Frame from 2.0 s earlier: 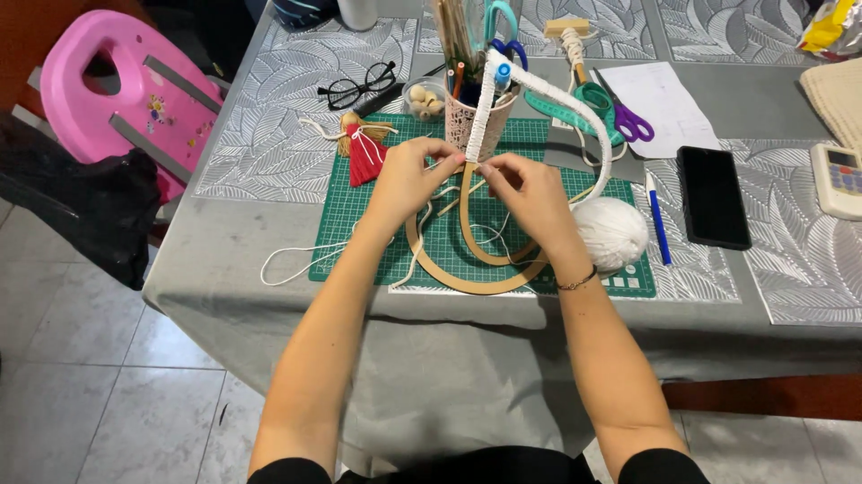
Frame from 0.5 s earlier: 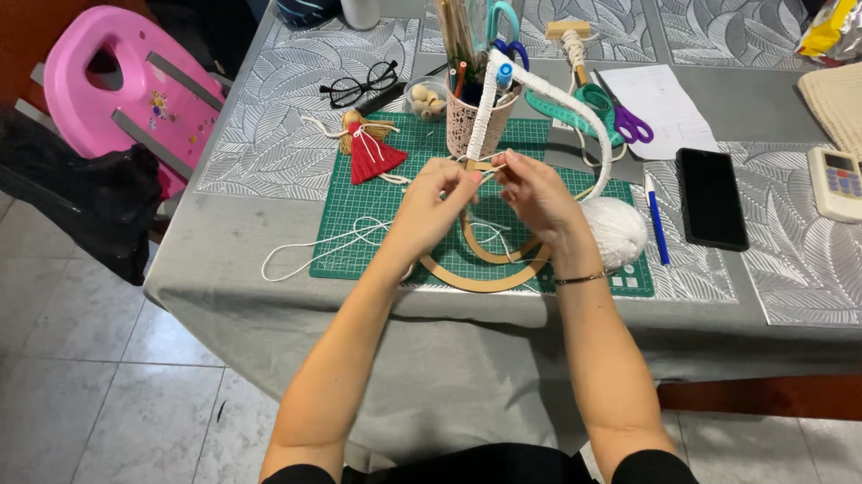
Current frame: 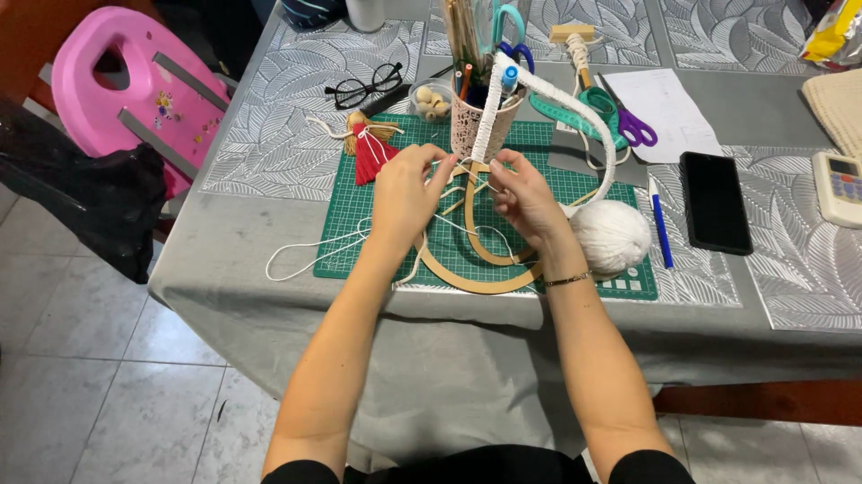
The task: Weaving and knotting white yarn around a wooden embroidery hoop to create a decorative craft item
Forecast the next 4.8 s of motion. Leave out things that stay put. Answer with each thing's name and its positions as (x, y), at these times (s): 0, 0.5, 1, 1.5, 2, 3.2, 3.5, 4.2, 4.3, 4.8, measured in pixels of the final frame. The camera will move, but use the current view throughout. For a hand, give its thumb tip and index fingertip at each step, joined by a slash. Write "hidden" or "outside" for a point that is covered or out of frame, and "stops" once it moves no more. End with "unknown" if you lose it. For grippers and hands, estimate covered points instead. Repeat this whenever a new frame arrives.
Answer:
left hand: (454, 158)/(447, 166) (450, 154)/(443, 164) (463, 161)/(465, 163) (455, 176)/(457, 172) (465, 172)/(454, 171) (458, 175)/(445, 161) (456, 167)/(457, 167) (400, 167)/(409, 172) (402, 166)/(408, 173) (408, 166)/(416, 168)
right hand: (492, 163)/(495, 159) (471, 177)/(475, 172) (470, 169)/(471, 169) (483, 172)/(493, 157) (481, 175)/(476, 169) (464, 174)/(467, 168) (502, 167)/(492, 174) (662, 264)/(658, 254) (627, 255)/(640, 245) (481, 183)/(482, 178)

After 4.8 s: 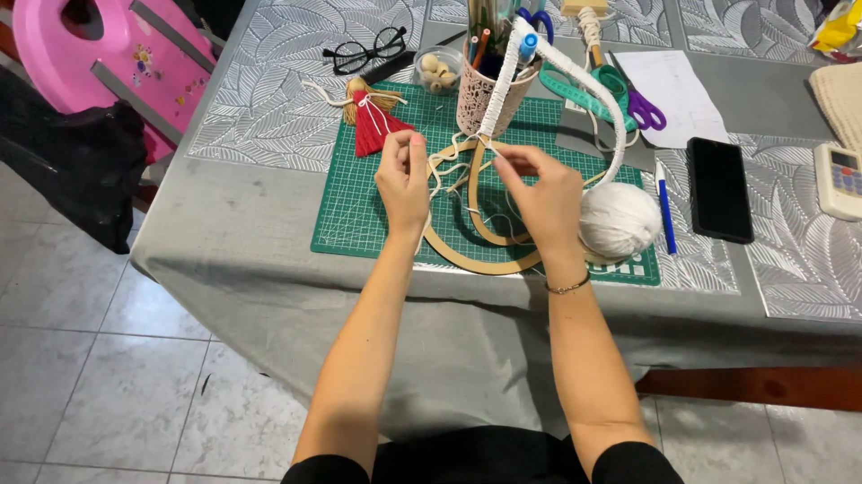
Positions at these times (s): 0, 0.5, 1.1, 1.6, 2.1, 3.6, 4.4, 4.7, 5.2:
white yarn strand: (488, 144) (503, 158) (482, 138) (483, 136) (469, 142) (472, 140) (478, 155) (470, 152) (475, 138)
left hand: (416, 138)/(424, 141) (411, 136)/(406, 133) (477, 137)/(481, 133) (467, 128)/(465, 130) (461, 137)/(464, 148) (485, 150)/(454, 161) (482, 149)/(455, 162) (460, 138)/(462, 152) (477, 145)/(456, 152)
right hand: (493, 160)/(495, 154) (600, 240)/(608, 201) (492, 144)/(491, 133) (499, 136)/(502, 139) (474, 154)/(477, 147) (506, 140)/(497, 133) (488, 162)/(486, 166) (473, 164)/(479, 155) (483, 152)/(509, 146)

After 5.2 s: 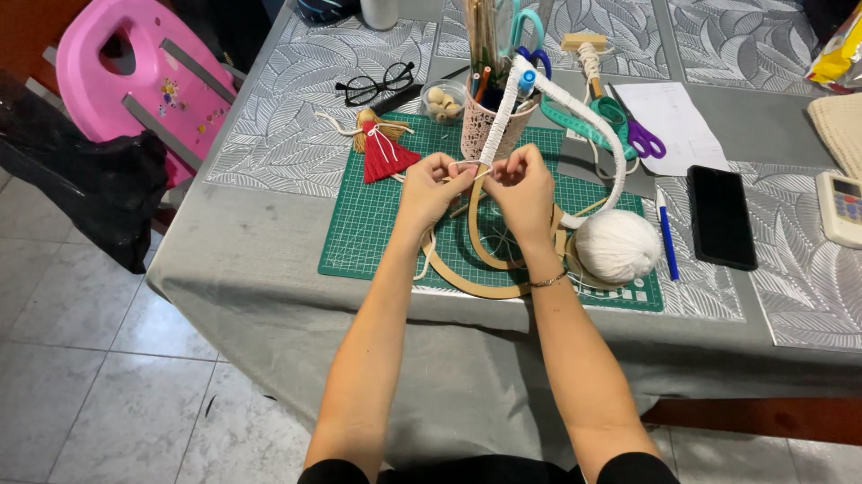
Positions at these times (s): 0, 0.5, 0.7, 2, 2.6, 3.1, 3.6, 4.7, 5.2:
white yarn strand: (478, 165) (475, 163) (472, 162) (409, 175) (453, 194) (396, 203) (458, 193) (478, 168) (476, 170)
left hand: (480, 173)/(460, 179) (475, 167)/(454, 170) (476, 164)/(456, 171) (324, 169)/(329, 199) (461, 213)/(441, 160) (331, 233)/(326, 223) (470, 190)/(478, 196) (472, 159)/(473, 171) (462, 151)/(463, 162)
right hand: (485, 179)/(511, 173) (507, 160)/(492, 152) (480, 165)/(475, 161) (475, 166)/(473, 163) (476, 169)/(474, 166) (474, 167)/(473, 165) (473, 167)/(468, 166) (487, 178)/(491, 173) (495, 179)/(492, 188)

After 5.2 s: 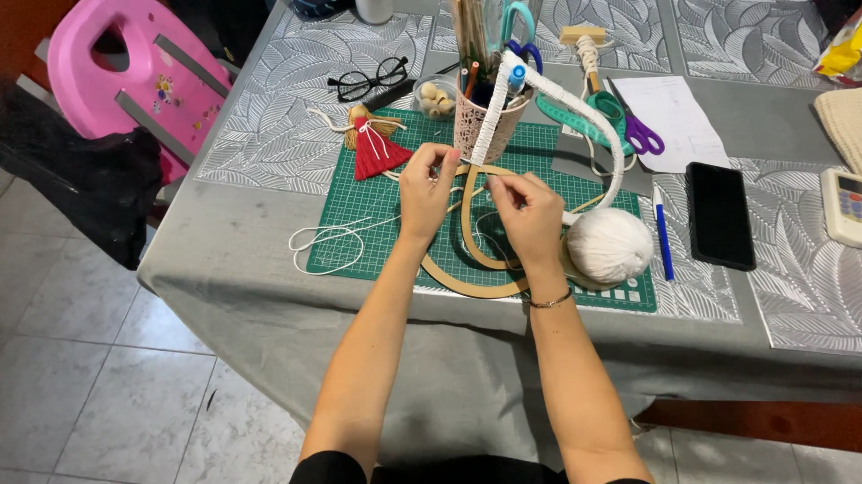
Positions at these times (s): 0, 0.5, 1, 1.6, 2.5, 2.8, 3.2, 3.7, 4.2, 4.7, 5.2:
white yarn strand: (471, 168) (478, 182) (481, 181) (466, 169) (466, 174) (468, 173) (469, 168) (472, 172) (473, 172) (501, 169) (515, 189)
left hand: (457, 148)/(459, 160) (466, 175)/(466, 183) (477, 181)/(474, 197) (444, 159)/(437, 145) (452, 180)/(456, 176) (460, 181)/(449, 176) (463, 174)/(466, 164) (467, 179)/(482, 161) (475, 171)/(472, 160) (470, 178)/(468, 178) (465, 179)/(464, 187)
right hand: (491, 178)/(488, 187) (503, 170)/(488, 178) (495, 167)/(489, 165) (480, 172)/(492, 179) (482, 170)/(495, 174) (483, 172)/(501, 170) (478, 182)/(481, 175) (471, 188)/(478, 172) (476, 182)/(477, 176) (564, 170)/(551, 173) (645, 188)/(682, 191)

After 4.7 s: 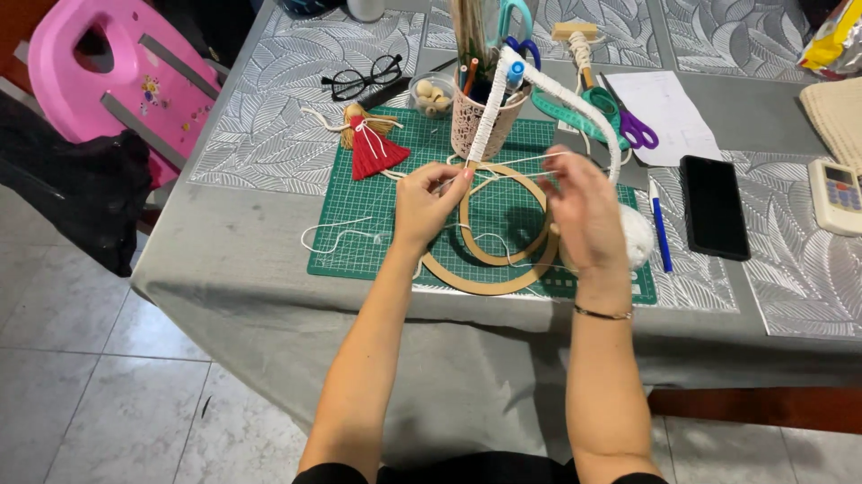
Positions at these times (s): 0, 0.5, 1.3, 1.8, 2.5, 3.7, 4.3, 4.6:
white yarn strand: (505, 164) (518, 184) (525, 173) (474, 168) (474, 162) (469, 171) stops
left hand: (474, 174)/(471, 174) (469, 175)/(467, 183) (442, 160)/(446, 171) (447, 163)/(444, 145) (458, 155)/(461, 164) (444, 151)/(451, 161) (468, 174)/(443, 180) (470, 174)/(446, 181)
right hand: (569, 164)/(556, 167) (647, 180)/(684, 182) (646, 151)/(643, 155) (487, 182)/(486, 164) (489, 165)/(491, 168) (491, 175)/(495, 174) (491, 161)/(491, 170) (484, 174)/(479, 182)

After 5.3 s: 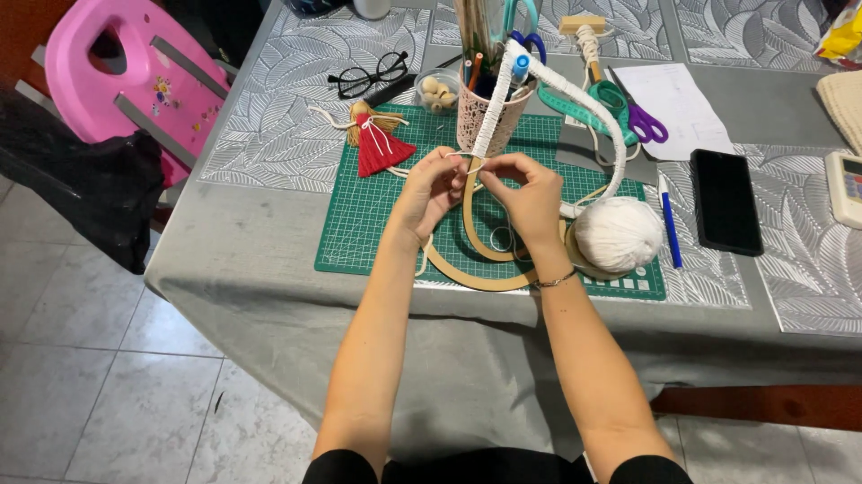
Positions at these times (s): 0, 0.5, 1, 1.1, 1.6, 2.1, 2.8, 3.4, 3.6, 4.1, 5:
white yarn strand: (471, 164) (472, 162) (459, 168) (458, 167) (463, 170) (428, 177) (443, 191) (437, 190) (465, 174) (475, 165) (476, 160)
left hand: (459, 158)/(456, 160) (475, 166)/(471, 156) (466, 159)/(463, 161) (460, 157)/(458, 162) (466, 168)/(463, 162) (366, 170)/(362, 193) (465, 203)/(446, 164) (423, 183)/(407, 144) (457, 154)/(472, 173) (461, 144)/(460, 160) (457, 154)/(458, 156)
right hand: (478, 173)/(486, 163) (476, 163)/(497, 148) (473, 155)/(467, 152) (463, 159)/(459, 153) (467, 158)/(463, 158) (466, 158)/(462, 154) (468, 159)/(464, 154) (468, 158)/(463, 155) (476, 157)/(469, 153) (532, 157)/(535, 168) (492, 166)/(490, 163)

